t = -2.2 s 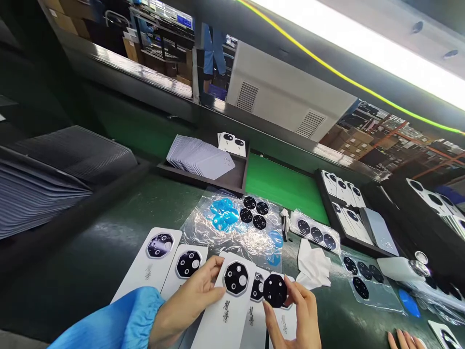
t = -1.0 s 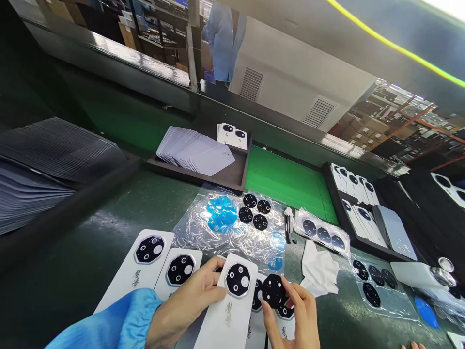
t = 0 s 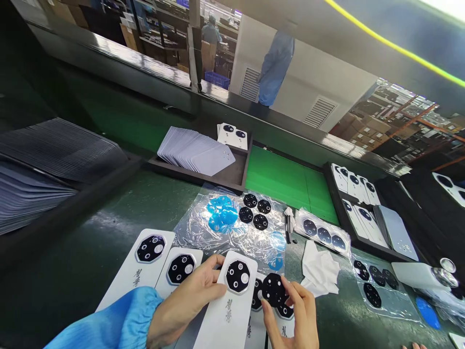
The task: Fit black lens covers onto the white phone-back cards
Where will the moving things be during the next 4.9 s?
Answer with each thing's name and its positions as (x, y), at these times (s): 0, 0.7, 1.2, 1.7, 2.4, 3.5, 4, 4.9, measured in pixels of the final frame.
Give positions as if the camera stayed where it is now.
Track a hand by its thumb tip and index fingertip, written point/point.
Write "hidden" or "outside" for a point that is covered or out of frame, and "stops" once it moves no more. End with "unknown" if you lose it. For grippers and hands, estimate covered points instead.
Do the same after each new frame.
white phone-back card: (229, 304) (231, 301) (231, 301) (230, 301) (227, 303) (227, 312) (226, 313) (224, 320)
black lens cover: (274, 290) (275, 290) (275, 291) (274, 290) hidden (243, 286) (242, 286) (240, 290)
left hand: (236, 292)/(236, 265) (241, 287)/(239, 263) (240, 286)/(238, 261) (237, 289)/(237, 263) (238, 285)/(234, 258) (241, 298)/(241, 267) (241, 295)/(239, 270) (244, 277)/(237, 280)

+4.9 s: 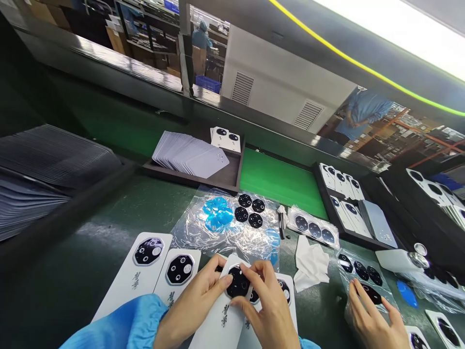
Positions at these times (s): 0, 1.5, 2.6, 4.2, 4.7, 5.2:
white phone-back card: (224, 310) (217, 318) (216, 323) (238, 274) (219, 156) (215, 162)
black lens cover: (238, 282) (232, 284) (231, 299) (254, 257) hidden hidden
left hand: (241, 269)/(234, 274) (234, 295)/(233, 267) (241, 276)/(238, 273) (222, 290)/(240, 251) (224, 161)/(222, 154) (215, 164)/(213, 156)
right hand: (237, 289)/(238, 266) (247, 281)/(244, 290) (249, 279)/(242, 297) (263, 265)/(258, 257) unknown

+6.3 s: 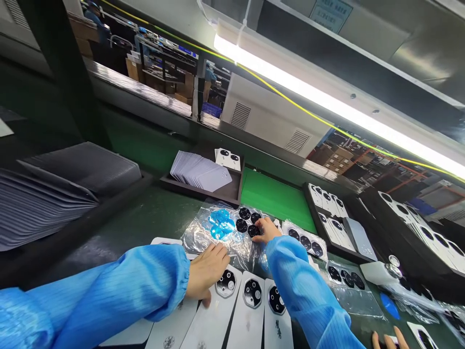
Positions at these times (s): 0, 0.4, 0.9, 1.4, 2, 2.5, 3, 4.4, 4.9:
white phone-back card: (216, 312) (215, 314) (224, 311) (228, 301) (237, 287) (238, 286) (238, 288) (233, 293) (233, 297)
black lens cover: (254, 231) (255, 231) (254, 232) (277, 242) (271, 291) (269, 288) (268, 289) (241, 285) (241, 286)
left hand: (206, 306)/(223, 272) (207, 306)/(229, 270) (220, 305)/(235, 276) (234, 281)/(233, 277) (236, 277)/(238, 273) (238, 275)/(239, 273) (238, 277)/(238, 273) (237, 284)/(242, 281) (236, 284)/(241, 281)
right hand: (250, 230)/(251, 224) (249, 229)/(251, 222) (249, 232)/(249, 225) (274, 249)/(275, 235) (270, 302)/(273, 279) (270, 298)/(271, 279) (269, 299)/(270, 280) (245, 302)/(240, 274) (245, 304)/(240, 275)

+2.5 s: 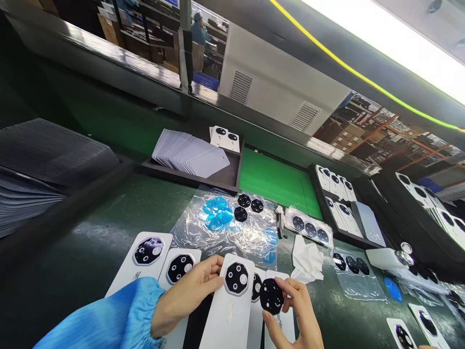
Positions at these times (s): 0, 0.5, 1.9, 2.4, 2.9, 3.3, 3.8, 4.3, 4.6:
white phone-back card: (230, 306) (231, 308) (226, 314) (227, 315) (227, 316) (226, 317) (224, 317) stops
black lens cover: (271, 296) (270, 298) (238, 287) stops
left hand: (235, 278)/(237, 271) (235, 280)/(236, 271) (233, 288)/(240, 281) (233, 287)/(239, 279) (236, 288)/(242, 281) (238, 282)/(239, 283) (237, 275)/(230, 281) (235, 271)/(227, 280) (239, 281)/(233, 278)
right hand: (272, 302)/(273, 278) (270, 305)/(272, 279) (244, 301)/(237, 272) (244, 301)/(238, 273) (244, 303)/(239, 275) (245, 302)/(237, 272) (243, 297)/(237, 267) (255, 291)/(252, 273) (248, 298)/(244, 285)

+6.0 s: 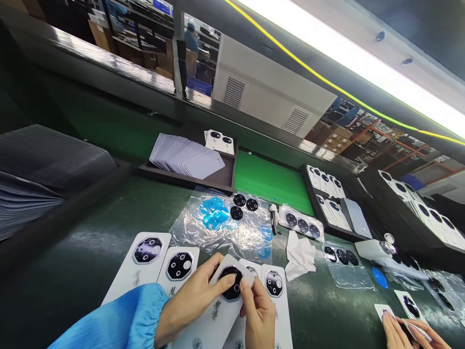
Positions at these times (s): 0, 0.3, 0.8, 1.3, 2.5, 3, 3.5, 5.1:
white phone-back card: (216, 307) (214, 306) (215, 306) (219, 305) (213, 163) (211, 163) stops
left hand: (240, 272)/(235, 271) (239, 262)/(231, 269) (239, 267)/(232, 271) (233, 287)/(234, 264) (213, 165)/(212, 159) (207, 167)/(206, 158) (180, 251)/(187, 232) unknown
right hand: (243, 278)/(240, 297) (240, 276)/(236, 285) (244, 268)/(237, 283) (244, 264)/(242, 274) unknown

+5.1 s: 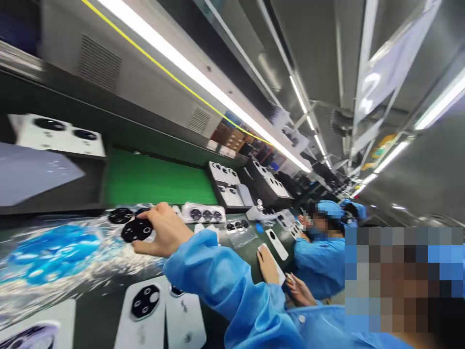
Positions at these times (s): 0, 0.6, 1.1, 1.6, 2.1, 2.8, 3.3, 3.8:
white phone-back card: hidden outside outside outside outside outside outside (47, 283)
black lens cover: hidden (156, 299) (142, 307) (136, 305) (137, 304) (84, 325) (127, 282) (136, 268)

